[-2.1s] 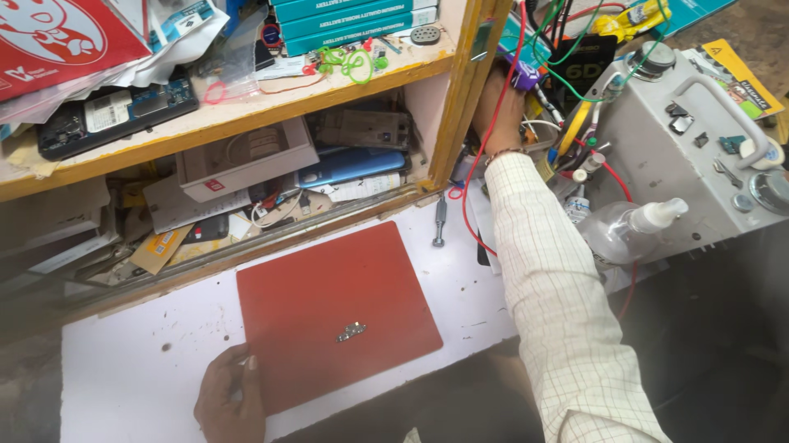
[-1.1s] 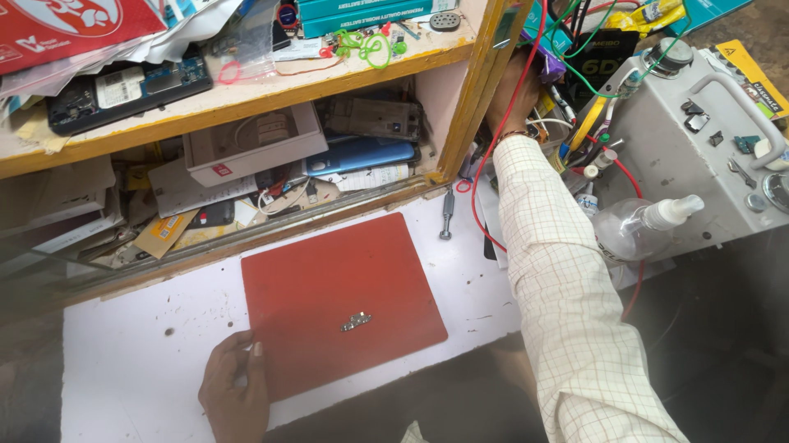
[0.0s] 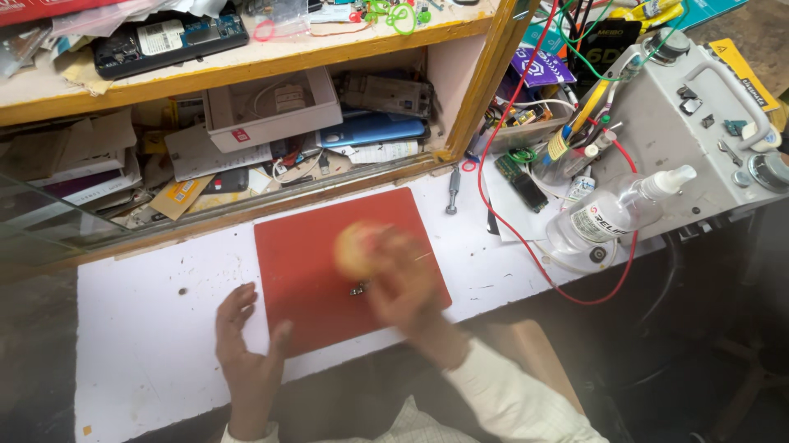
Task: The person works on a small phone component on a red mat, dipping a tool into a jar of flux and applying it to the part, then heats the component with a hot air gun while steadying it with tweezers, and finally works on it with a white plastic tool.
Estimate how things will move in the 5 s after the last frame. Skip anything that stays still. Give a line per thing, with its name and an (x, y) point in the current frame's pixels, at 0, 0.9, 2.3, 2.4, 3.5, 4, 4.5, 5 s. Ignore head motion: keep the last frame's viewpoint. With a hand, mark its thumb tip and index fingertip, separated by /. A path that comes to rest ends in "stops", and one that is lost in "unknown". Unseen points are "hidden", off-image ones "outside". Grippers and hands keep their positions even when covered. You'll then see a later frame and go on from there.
small round yellow flux jar: (360, 252) (217, 301) (219, 301) (219, 300) (222, 304) stops
round jar lid with red label: (366, 246) (217, 292) (218, 292) (218, 292) (221, 296) (218, 303) stops
curved metal tweezers: hidden hidden hidden hidden (492, 251) (516, 248) (463, 250) (463, 250)
left hand: (287, 320)/(252, 292) (244, 305)/(199, 284) (244, 303)/(202, 285) (244, 303)/(202, 287) (254, 307)/(199, 285) (253, 320)/(209, 306) (300, 350)/(270, 333) (305, 359)/(278, 343)
right hand: (376, 271)/(370, 249) (655, 91)/(657, 84) (608, 116)/(598, 106) (609, 116)/(602, 107) (488, 241)/(500, 235) (448, 222)/(450, 214) (441, 296)/(447, 282) (454, 295)/(454, 292)

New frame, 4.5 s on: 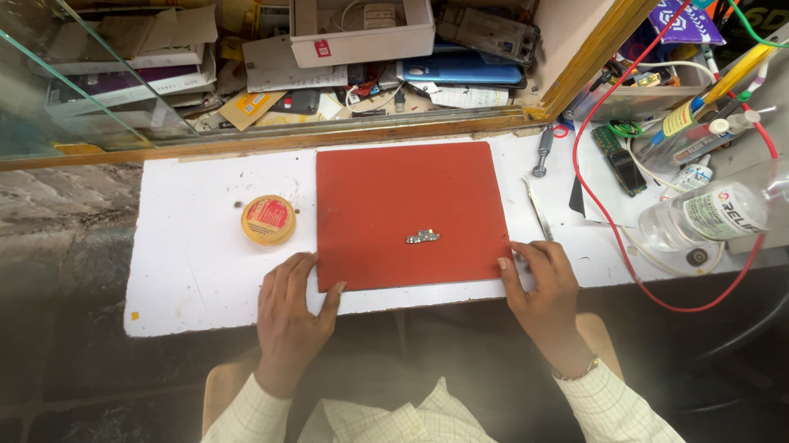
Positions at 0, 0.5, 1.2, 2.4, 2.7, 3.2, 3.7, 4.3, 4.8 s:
small round yellow flux jar: (269, 224) (269, 224) (269, 224) (269, 224) (269, 224) (278, 234) (441, 345) (324, 239) (329, 231)
round jar lid with red label: (268, 217) (268, 217) (268, 217) (268, 217) (268, 217) (280, 225) (451, 346) (573, 230) (567, 208)
left hand: (340, 282)/(312, 257) (343, 292)/(319, 269) (328, 290)/(318, 289) (410, 257)/(409, 248) (337, 238)/(282, 213) (313, 248)/(252, 215) (431, 355)/(443, 315) (346, 270)/(310, 210) (350, 256)/(308, 210)
right hand: (502, 256)/(512, 242) (515, 259)/(516, 257) (519, 263)/(521, 258) (510, 248)/(513, 250) (510, 250)/(513, 251) (507, 276)/(509, 273) (428, 379)/(454, 296) (546, 250)/(585, 194) (537, 223)/(549, 207)

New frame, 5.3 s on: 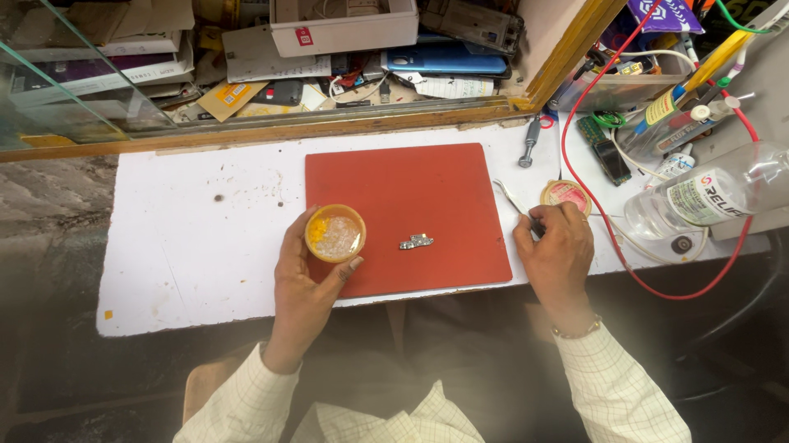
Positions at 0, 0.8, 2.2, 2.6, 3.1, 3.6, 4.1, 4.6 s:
small round yellow flux jar: (335, 234) (370, 230) (376, 240) (263, 193) stops
curved metal tweezers: (521, 213) (489, 237) (491, 230) (478, 253) (469, 254) (466, 253) (463, 252) (480, 243)
left hand: (356, 259)/(320, 210) (380, 262)/(356, 200) (386, 274)/(364, 210) (289, 213)/(248, 182) (303, 221)/(249, 183) (408, 270)/(408, 243) stops
right hand: (523, 218)/(534, 215) (472, 235)/(471, 216) (480, 232)/(483, 217) (464, 255)/(464, 241) (452, 255)/(453, 237) (451, 253)/(450, 236) (447, 252)/(448, 236) (467, 243)/(469, 231)

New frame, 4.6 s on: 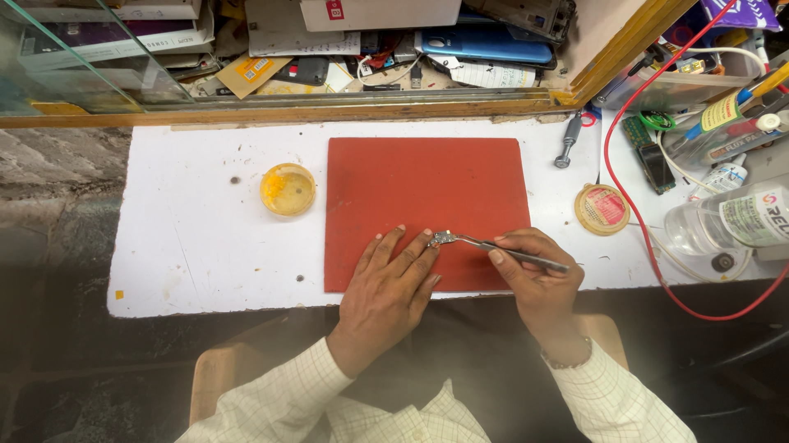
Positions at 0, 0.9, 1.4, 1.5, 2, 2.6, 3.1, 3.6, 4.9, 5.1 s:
curved metal tweezers: (510, 253) (502, 249) (491, 249) (491, 249) (491, 250) (491, 251) (490, 250) (489, 249) (485, 259) (486, 259)
left hand: (433, 277)/(432, 243) (428, 251)/(427, 241) stops
right hand: (497, 253)/(500, 240) (507, 255)/(511, 242) (501, 259)/(499, 248) (501, 258)/(498, 248) (500, 256)/(498, 250) (502, 256)/(500, 250) (499, 255)/(498, 251) (499, 254)/(498, 250) (495, 262)/(494, 263) (497, 262)/(495, 262)

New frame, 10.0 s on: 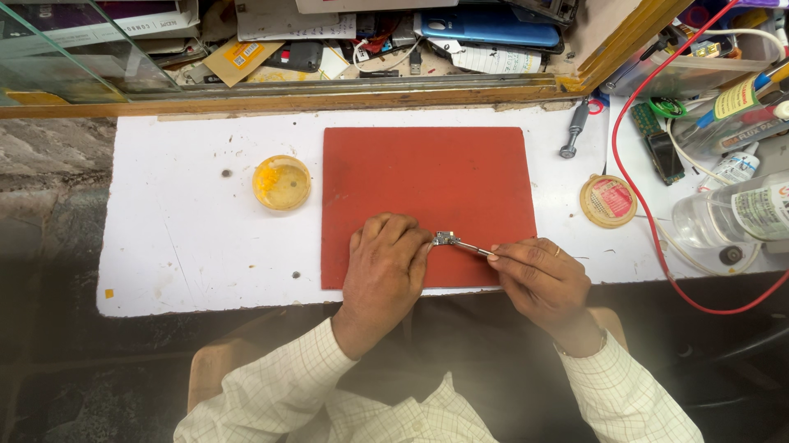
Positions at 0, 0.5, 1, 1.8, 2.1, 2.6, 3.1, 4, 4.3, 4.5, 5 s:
small round yellow flux jar: (281, 183) (281, 183) (281, 183) (281, 183) (281, 183) (281, 183) (281, 183) (268, 170) (243, 143) stops
curved metal tweezers: (487, 253) (487, 253) (536, 218) (555, 159) (558, 164) (540, 162) (543, 170) stops
left hand: (428, 245)/(429, 237) (427, 246)/(428, 237) (426, 247)/(425, 242) (413, 252)/(411, 238) (398, 267)/(390, 247) (373, 292)/(329, 253) (370, 299)/(328, 264) (296, 188)/(235, 145) (270, 162)/(197, 113) (268, 167)/(187, 120) (376, 259)/(362, 243)
right hand: (495, 259)/(494, 256) (496, 259)/(493, 255) (538, 224)/(538, 212) (561, 164)/(562, 150) (554, 166)/(557, 153) (535, 177)/(551, 174) (530, 253)/(540, 242) unknown

